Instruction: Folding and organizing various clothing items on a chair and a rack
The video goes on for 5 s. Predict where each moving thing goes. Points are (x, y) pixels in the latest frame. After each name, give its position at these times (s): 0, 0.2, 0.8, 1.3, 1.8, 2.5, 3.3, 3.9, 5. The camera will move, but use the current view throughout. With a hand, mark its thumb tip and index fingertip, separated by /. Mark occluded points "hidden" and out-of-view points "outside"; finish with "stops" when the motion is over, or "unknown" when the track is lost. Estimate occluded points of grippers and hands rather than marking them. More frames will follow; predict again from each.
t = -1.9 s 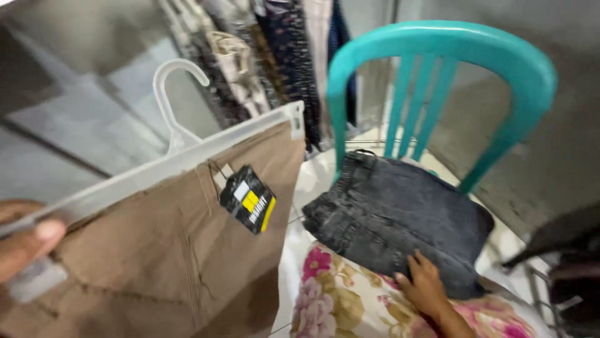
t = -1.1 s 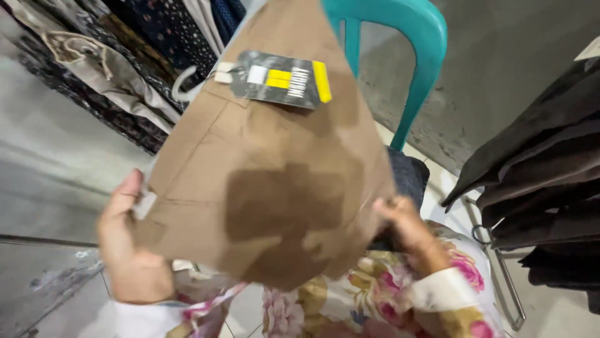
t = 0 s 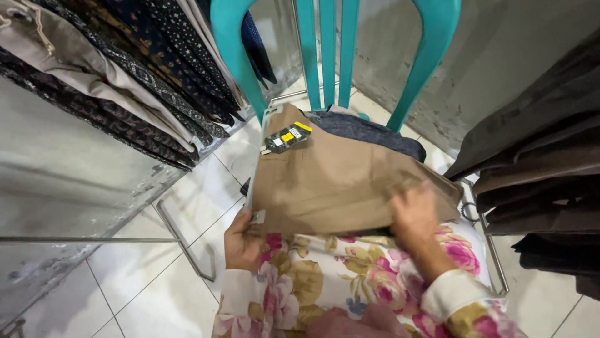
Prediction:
brown shorts on clip hanger: (337, 183) (331, 183) (329, 198) (341, 200) (353, 194) (335, 198) (333, 190) (340, 187) (342, 188)
left hand: (244, 213)/(245, 211) (249, 227)/(251, 218) (237, 247)/(243, 234) (260, 251)/(255, 236) (307, 238)/(290, 216) (306, 238)/(287, 216) (299, 245)/(287, 223) (264, 251)/(253, 243) (258, 261)/(256, 257)
right hand: (396, 205)/(387, 186) (432, 178)/(427, 161) (402, 230)/(398, 198) (434, 245)/(422, 220) (300, 216)/(290, 193) (342, 193)/(348, 167) (292, 200)/(282, 179) (245, 164)/(240, 158) (278, 165)/(276, 147)

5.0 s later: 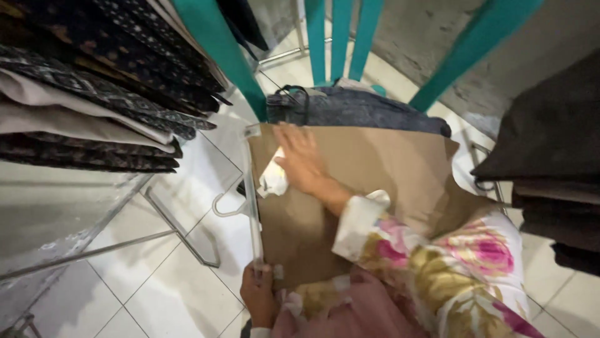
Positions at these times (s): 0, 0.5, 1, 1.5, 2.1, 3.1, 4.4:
brown shorts on clip hanger: (356, 183) (345, 197) (346, 203) (362, 195) (357, 190) (341, 197) (441, 192)
left hand: (265, 268)/(263, 262) (266, 260)/(265, 258) (266, 263)/(265, 249) (272, 240)/(275, 224) (277, 220)/(273, 213) (255, 244)/(248, 234) (253, 178)/(223, 154)
right hand: (282, 160)/(279, 139) (363, 172)/(381, 144) (420, 195)/(432, 190) (351, 270)/(346, 243) (370, 203)/(378, 211) (361, 211)/(366, 184) (512, 219)/(515, 153)

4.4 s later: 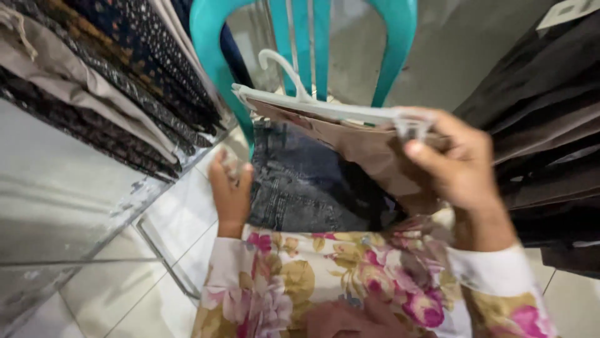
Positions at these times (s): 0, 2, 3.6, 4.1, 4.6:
brown shorts on clip hanger: (366, 150) (472, 112) stops
black-and-white diamond-pattern shorts on hanger: (80, 136) (80, 136) outside (22, 173) (106, 236)
left hand: (246, 169)/(224, 152) (322, 245)/(323, 239) outside unknown
right hand: (400, 155)/(398, 118) (481, 102)/(488, 97) unknown

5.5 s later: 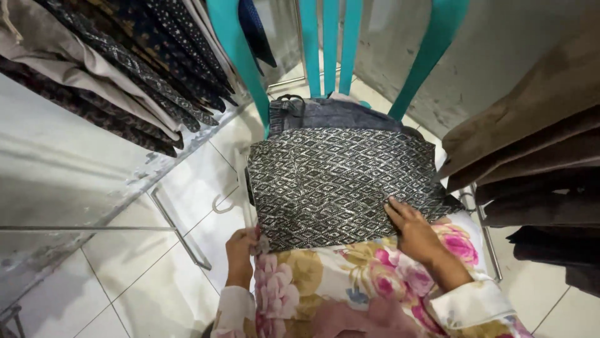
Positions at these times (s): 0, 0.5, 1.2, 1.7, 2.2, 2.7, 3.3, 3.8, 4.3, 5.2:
black-and-white diamond-pattern shorts on hanger: (342, 188) (348, 188) (333, 197) (337, 192) (337, 191) (337, 176) (329, 184) (356, 191) (347, 204) (346, 199)
left hand: (256, 241)/(253, 231) (303, 211)/(292, 191) (302, 212)/(285, 191) (301, 211)/(286, 190) (245, 235)/(238, 232) (250, 214)/(245, 193) (184, 140)/(170, 139) (312, 201)/(297, 178) (321, 216)/(306, 189) (319, 219)/(305, 191)
right hand: (403, 233)/(385, 209) (295, 194)/(288, 167) (385, 165)/(397, 148) (391, 188)/(407, 179) (375, 246)/(366, 210) (405, 223)/(398, 211) (433, 149)/(433, 139) (335, 175)/(347, 148) (359, 165)/(364, 145) (390, 196)/(410, 191)

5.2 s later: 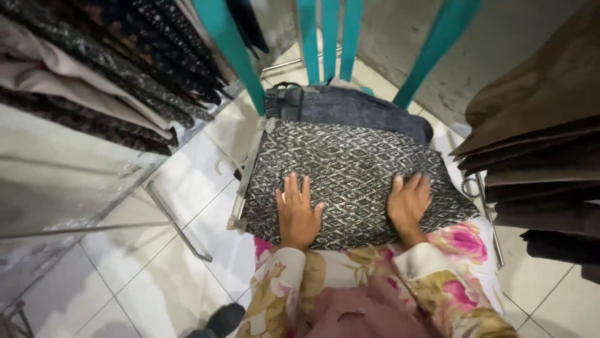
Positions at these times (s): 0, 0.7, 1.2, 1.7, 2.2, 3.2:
black-and-white diamond-pattern shorts on hanger: (347, 183) (343, 183) (342, 182) (339, 182) (338, 186) (337, 209)
left hand: (322, 207)/(306, 179) (318, 206)/(303, 179) (269, 202)/(259, 189) (222, 210)/(221, 209) (236, 236)/(231, 225) (213, 212)/(230, 196)
right hand: (394, 178)/(414, 172) (386, 153)/(395, 136) (350, 199)/(352, 175) (375, 187)/(388, 173) (342, 151)/(347, 126) (394, 172)/(384, 156)

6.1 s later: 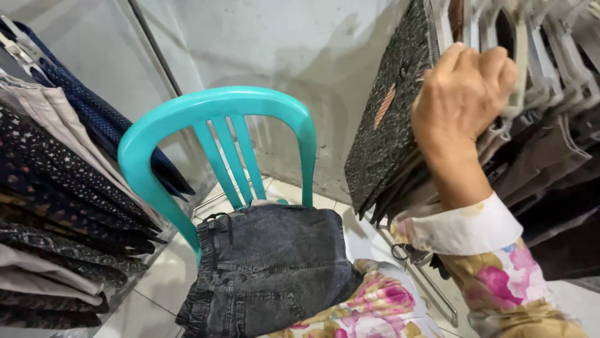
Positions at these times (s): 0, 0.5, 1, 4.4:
black-and-white diamond-pattern shorts on hanger: (389, 113) (356, 173) stops
right hand: (443, 61)/(452, 59) (447, 70)/(452, 65) (330, 219)/(320, 203) (308, 264)/(289, 277)

